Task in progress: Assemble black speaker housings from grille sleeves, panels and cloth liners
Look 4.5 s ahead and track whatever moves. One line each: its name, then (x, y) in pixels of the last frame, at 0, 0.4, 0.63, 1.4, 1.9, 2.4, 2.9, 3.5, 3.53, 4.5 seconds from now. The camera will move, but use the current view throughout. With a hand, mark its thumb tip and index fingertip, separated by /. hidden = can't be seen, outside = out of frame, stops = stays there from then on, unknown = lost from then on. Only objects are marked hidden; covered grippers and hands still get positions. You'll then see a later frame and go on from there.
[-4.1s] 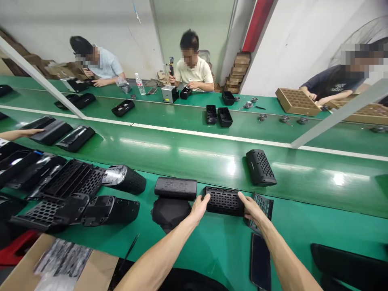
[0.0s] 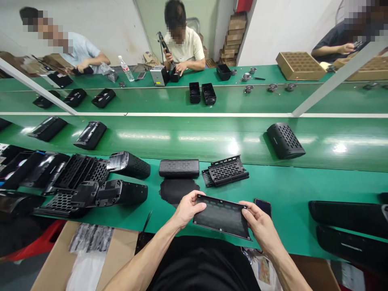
curved black perforated grille panel: (222, 217) (223, 216) (222, 215) (213, 214) (211, 216) (210, 220) (214, 219) (219, 219) stops
left hand: (207, 205)/(205, 197) (204, 201)/(205, 196) (201, 204)/(203, 194) (197, 208)/(199, 192) (201, 209)/(203, 195) (203, 213)/(206, 197) (201, 211)/(205, 196) (208, 212)/(211, 198) stops
right hand: (242, 207)/(238, 202) (245, 209)/(242, 201) (246, 210)/(243, 200) (240, 212)/(243, 202) (230, 225)/(230, 228) (229, 224)/(230, 234) (237, 234)/(228, 233) (240, 232)/(239, 237) (240, 232)/(238, 236) (232, 236)/(230, 236)

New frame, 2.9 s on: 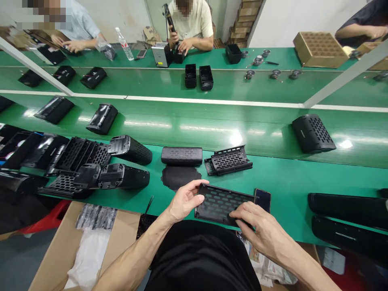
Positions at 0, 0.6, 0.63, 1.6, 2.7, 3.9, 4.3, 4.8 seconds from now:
left hand: (205, 197)/(208, 183) (212, 199)/(214, 185) (212, 198)/(214, 185) (210, 197)/(212, 184) (206, 194)/(208, 181) (198, 190)/(200, 182) stops
right hand: (239, 220)/(229, 218) (241, 218)/(240, 223) (241, 218)/(239, 221) (233, 221)/(231, 222) (243, 221)/(225, 216) (241, 211)/(233, 202) (242, 213)/(234, 208) (240, 214)/(232, 214)

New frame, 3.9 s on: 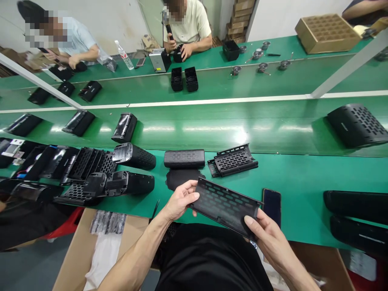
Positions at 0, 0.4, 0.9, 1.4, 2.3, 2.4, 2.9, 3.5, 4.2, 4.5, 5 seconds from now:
curved black perforated grille panel: (226, 208) (225, 208) (225, 209) (225, 209) (225, 203) (225, 203) (225, 202) (224, 202) (198, 189) (193, 190) (196, 191)
black cloth liner: (225, 209) (224, 210) (224, 210) (224, 210) (226, 206) (226, 206) (225, 204) (225, 203) (197, 190) stops
left hand: (200, 194)/(203, 185) (200, 195)/(204, 185) (200, 195)/(203, 184) (201, 195)/(204, 185) (215, 216)/(223, 210) (214, 216)/(222, 211) (212, 216)/(223, 211) (218, 225)/(223, 209) (170, 181)/(201, 175) (169, 181)/(199, 177) (174, 181)/(205, 181)
right hand: (247, 215)/(238, 205) (248, 217)/(239, 212) (246, 218)/(238, 218) (249, 216)/(241, 220) (246, 212)/(239, 214) (246, 212)/(238, 213) (246, 211)/(237, 212) (244, 209)/(236, 213) (216, 214)/(212, 214) (207, 229)/(201, 207) (195, 215)/(190, 196)

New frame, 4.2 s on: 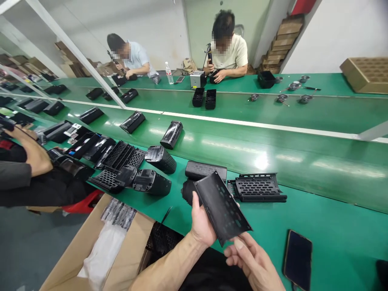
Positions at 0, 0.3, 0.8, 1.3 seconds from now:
left hand: (195, 191)/(226, 193) (193, 191)/(223, 195) (197, 192)/(229, 201) (201, 193)/(221, 194)
right hand: (239, 241)/(231, 239) (228, 254)/(223, 228) (216, 234)/(211, 212) (221, 235)/(215, 216)

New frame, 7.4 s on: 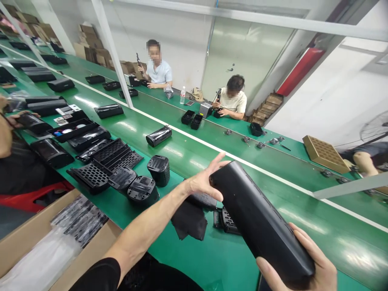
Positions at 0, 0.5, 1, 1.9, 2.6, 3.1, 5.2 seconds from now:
black speaker housing: (261, 225) (274, 230) (257, 223) (260, 262) (240, 274) (237, 276) (235, 268)
left hand: (225, 198)/(230, 157) (232, 205)/(236, 164) (228, 211)/(239, 211) (219, 250)/(223, 212) (203, 253)/(207, 227) (200, 263)/(204, 230) (205, 266)/(204, 224)

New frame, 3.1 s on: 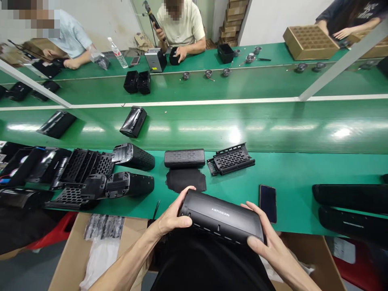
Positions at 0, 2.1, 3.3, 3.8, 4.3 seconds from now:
curved black perforated grille panel: hidden (225, 209) (241, 195) (257, 121) (268, 123)
black speaker housing: (221, 218) (224, 208) (241, 193) (256, 121) (267, 123)
left hand: (192, 220)/(195, 189) (201, 218)/(195, 183) (207, 186)/(202, 172) unknown
right hand: (249, 235)/(248, 204) (243, 226)/(247, 198) (258, 203)/(257, 186) (269, 127)/(264, 129) unknown

